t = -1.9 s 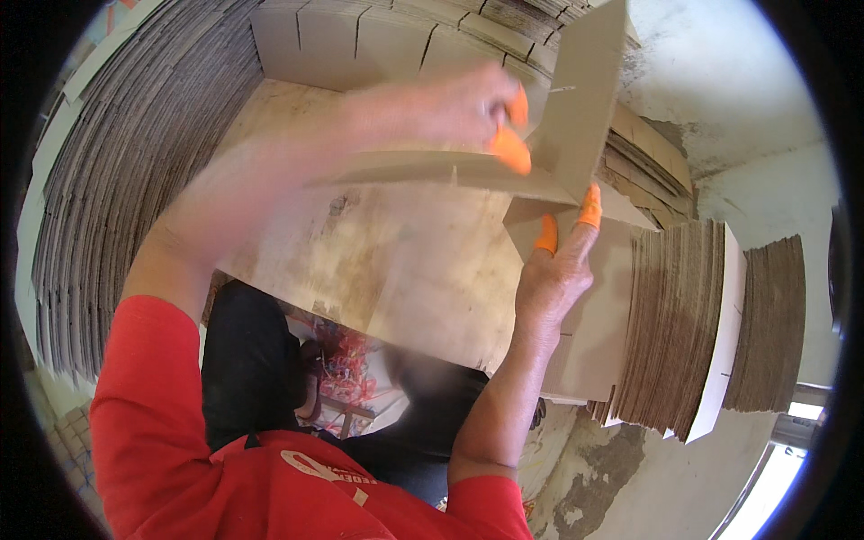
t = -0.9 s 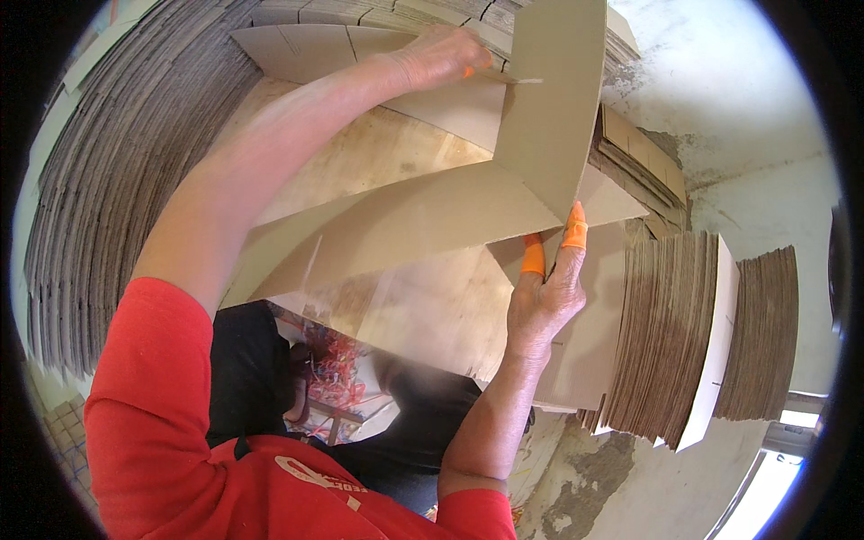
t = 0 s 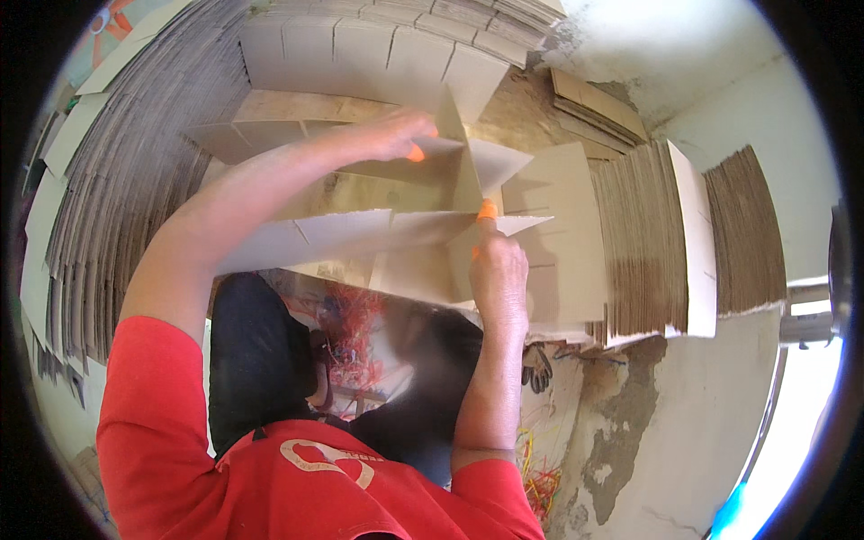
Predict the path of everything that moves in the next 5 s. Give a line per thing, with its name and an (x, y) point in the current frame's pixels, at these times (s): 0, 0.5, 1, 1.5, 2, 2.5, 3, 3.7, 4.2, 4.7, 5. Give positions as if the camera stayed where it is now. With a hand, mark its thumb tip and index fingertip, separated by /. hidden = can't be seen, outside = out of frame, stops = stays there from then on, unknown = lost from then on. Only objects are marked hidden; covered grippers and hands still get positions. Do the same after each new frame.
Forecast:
short slotted cardboard divider: (467, 189) (455, 327) stops
long slotted cardboard strip: (378, 232) (386, 266) (385, 236) (351, 242) (322, 257) (320, 255) (318, 251) (312, 245) (322, 251) (321, 247) (316, 233)
short slotted cardboard divider: hidden (574, 217) (576, 238) (625, 191) (511, 151) (474, 158) (459, 145) (426, 162) (429, 176) (427, 179) (425, 184)
left hand: (417, 149)/(426, 134) (297, 243)/(306, 216) (311, 201)/(316, 187) (325, 203)/(329, 188) (367, 214)/(377, 195) (373, 208)/(383, 197) (373, 203)/(382, 195) (375, 200)/(383, 192) (373, 205)/(380, 195) (374, 217)/(379, 204) (368, 121)/(374, 106)
right hand: (484, 249)/(488, 210) (547, 255)/(577, 226) (585, 295)/(616, 274) (655, 276)/(674, 258) (591, 239)/(629, 178) (550, 226)/(577, 161) (541, 200)/(559, 136) (468, 222)/(479, 153) (470, 258)/(476, 191) (467, 263)/(474, 201) (473, 283)/(483, 220)

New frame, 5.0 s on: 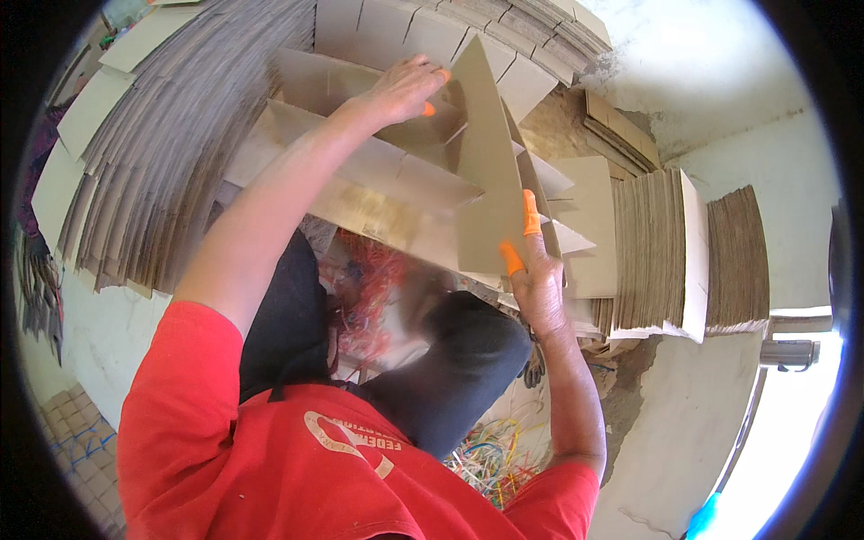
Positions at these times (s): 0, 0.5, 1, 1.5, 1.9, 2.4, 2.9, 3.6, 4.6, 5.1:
long slotted cardboard strip: (405, 173) (405, 173) (405, 173) (441, 202) (407, 195) (399, 193) (390, 195) (385, 195) (378, 188) (411, 192)
long slotted cardboard strip: (419, 119) (406, 132) stops
short slotted cardboard divider: (489, 159) (476, 164) (464, 183) stops
short slotted cardboard divider: hidden hidden (585, 231) (587, 223) (636, 204) (676, 197) (473, 126) (441, 116) (408, 139) (395, 165)
left hand: (430, 100)/(437, 88) (409, 113)/(417, 103) (393, 170)/(412, 130) (373, 181)/(384, 162) (361, 174)/(369, 143) (350, 165)/(355, 141) (368, 169)/(373, 156) (375, 166)/(378, 155) (375, 160)/(380, 151) (360, 166)/(365, 154)
right hand: (514, 251)/(535, 195) (501, 252)/(508, 196) (600, 248)/(627, 232) (602, 275)/(621, 256) (660, 264)/(678, 228) (684, 258)/(698, 254) (547, 170)/(570, 111) (500, 151)/(514, 97) (445, 160)/(443, 113) (523, 201)/(551, 166)

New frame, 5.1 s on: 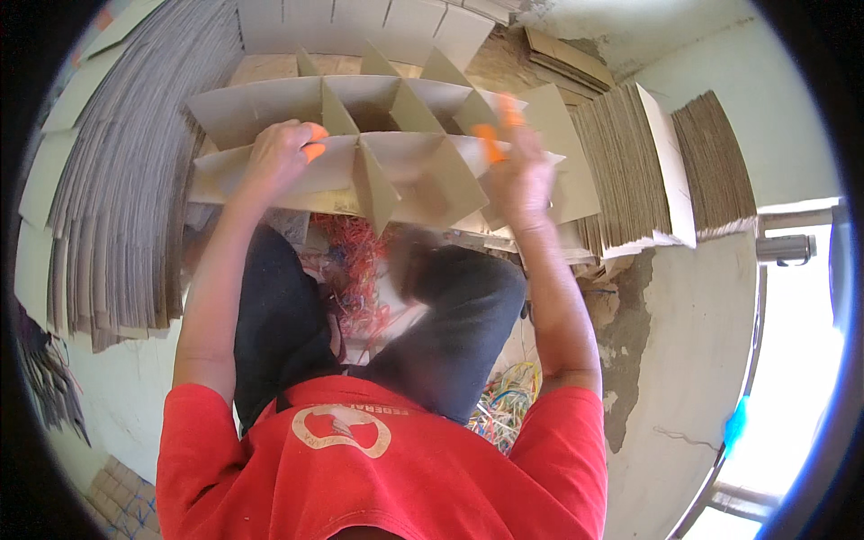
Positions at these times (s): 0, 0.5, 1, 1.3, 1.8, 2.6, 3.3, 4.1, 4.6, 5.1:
short slotted cardboard divider: (479, 124) (479, 124) (479, 124) (479, 124) (479, 124) (479, 124) (460, 122) hidden hidden hidden
long slotted cardboard strip: (371, 159) (390, 157) (369, 159) (336, 162) (280, 176) (278, 171) (352, 148) hidden hidden hidden
short slotted cardboard divider: (560, 148) (560, 158) (573, 125) (480, 34) (250, 90) (255, 124) (286, 146) hidden hidden hidden
left hand: (315, 148)/(318, 135) (310, 146)/(313, 133) (298, 150)/(303, 118) (251, 153)/(245, 124) (256, 151)/(256, 143) (263, 146)/(263, 139) (295, 151)/(304, 80) outside (57, 158)/(65, 124) (245, 173)/(251, 141)
right hand: (484, 142)/(505, 103) (574, 213)/(598, 184) (617, 182)/(621, 156) (565, 116)/(604, 57) (354, 119)/(352, 44) (330, 148)/(309, 98) (436, 96)/(463, 74) (518, 96)/(563, 66) (556, 208)/(582, 195) (538, 239)/(550, 237)

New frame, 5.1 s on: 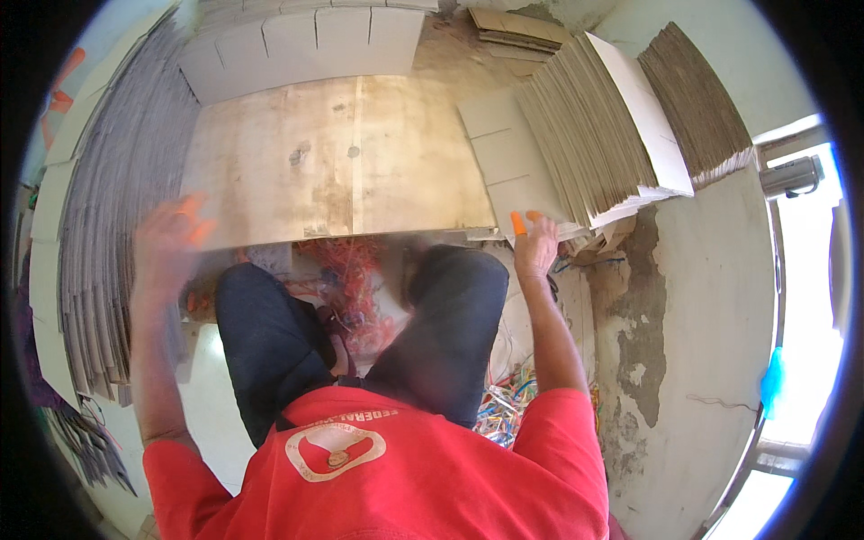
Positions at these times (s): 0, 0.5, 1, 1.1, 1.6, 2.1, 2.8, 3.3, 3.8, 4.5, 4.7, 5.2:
short slotted cardboard divider: (510, 162) (514, 166) (510, 162) (512, 166) (367, 146) (391, 81) (475, 21) (446, 13) (438, 20) (418, 24) (420, 34) (426, 11)
long slotted cardboard strip: (300, 51) (300, 51) (300, 51) (300, 51) (300, 51) (300, 51) (312, 49) (291, 65) (309, 75) (322, 84) (322, 88) (351, 94)
left hand: (204, 225)/(200, 196) (286, 248)/(286, 229) (288, 259)/(289, 242) (289, 261)/(289, 243) (324, 175)/(331, 169) (338, 100)/(338, 99) (327, 21)/(335, 13) (354, 59)/(357, 59) (369, 67)/(372, 65) (375, 83)/(377, 77) (385, 91)/(389, 84) (339, 31)/(339, 8)
right hand: (523, 220)/(536, 215) (518, 231)/(507, 236) (511, 233)/(508, 232) (509, 236)/(506, 233) (430, 236)/(412, 239) (455, 99)/(459, 77) (483, 60)/(522, 43) (455, 64)/(485, 30) (453, 64)/(471, 25) (436, 67)/(447, 25) (433, 84)/(445, 40) (425, 80)/(457, 29)

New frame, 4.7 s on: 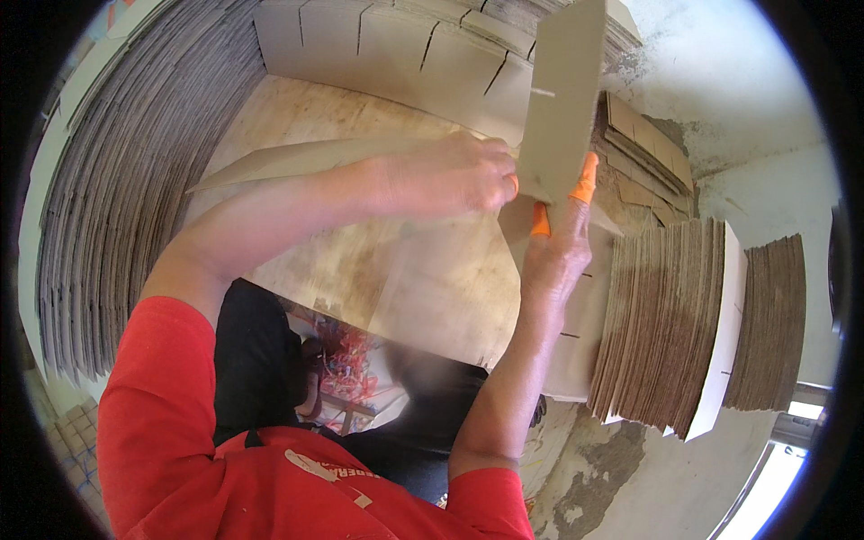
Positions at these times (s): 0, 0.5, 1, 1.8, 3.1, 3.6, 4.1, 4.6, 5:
short slotted cardboard divider: (556, 135) (582, 115) (574, 109) (551, 141) (496, 402) stops
long slotted cardboard strip: (398, 155) (429, 197) (430, 205) (414, 228) (383, 278) (368, 276) (366, 265) (366, 272) (362, 247)
long slotted cardboard strip: (398, 61) (398, 61) (405, 68) (435, 90) (367, 183) stops
short slotted cardboard divider: hidden hidden (721, 332) (721, 332) (728, 316) (733, 331) (565, 292) (510, 259) (498, 252)
left hand: (477, 194)/(486, 187) (455, 64)/(468, 33) (455, 48)/(464, 42) (475, 75)/(475, 74) (330, 265)/(337, 245) (332, 281)/(339, 245) (359, 263)/(358, 251) (362, 261)/(364, 244) (366, 159)/(378, 139)
right hand: (538, 209)/(582, 165) (533, 210)/(610, 171) (533, 212)/(593, 169) (519, 229)/(568, 171) (696, 367)/(705, 376) (732, 376)/(738, 362) (648, 374)/(706, 280) (593, 347)/(633, 248) (601, 344)/(634, 236)

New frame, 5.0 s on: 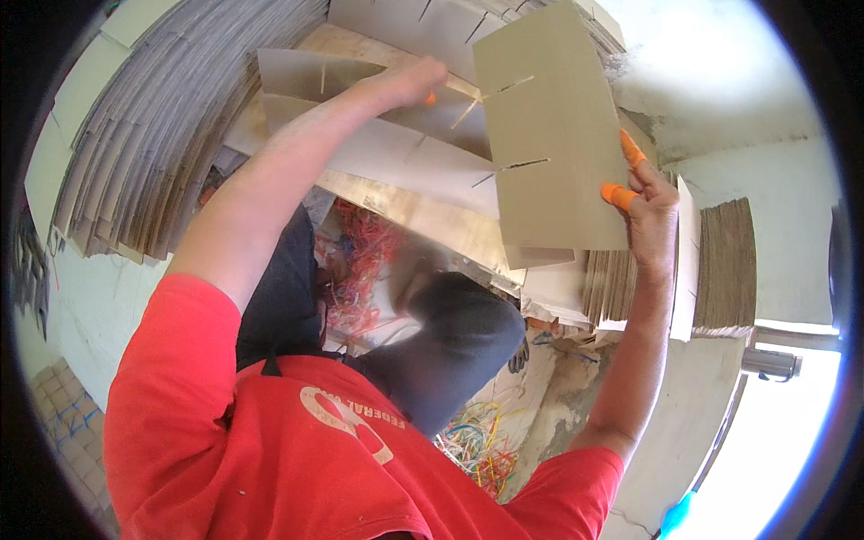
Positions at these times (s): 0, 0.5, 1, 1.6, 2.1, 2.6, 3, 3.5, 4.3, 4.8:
long slotted cardboard strip: (416, 162) (416, 162) (416, 162) (416, 162) (420, 176) (414, 174) (440, 179) (427, 175) (406, 165) (395, 174)
long slotted cardboard strip: (425, 111) (427, 115) (423, 108) (427, 113) (405, 99) stops
short slotted cardboard divider: (553, 135) (537, 136) (514, 148) (510, 142) (496, 143) (477, 161) (488, 168) stops
short slotted cardboard divider: hidden hidden hidden hidden (691, 261) (691, 261) (691, 261) (692, 248) (522, 128) (433, 114)
left hand: (430, 94)/(441, 82) (429, 96)/(433, 90) (430, 87)/(437, 81) (430, 94)/(430, 87) (443, 161)/(443, 156) (440, 169)/(443, 155) (416, 166)/(432, 135) (389, 158)/(405, 130) (388, 144)/(400, 137) (390, 146)/(408, 142)
right hand: (612, 194)/(623, 137) (597, 189)/(606, 135) (543, 207)/(561, 144) (544, 190)/(547, 143) (531, 183)/(523, 132) (497, 225)/(512, 170) (657, 284)/(687, 284) (673, 289)/(680, 298) (591, 164)/(615, 104) (489, 134)/(495, 81)

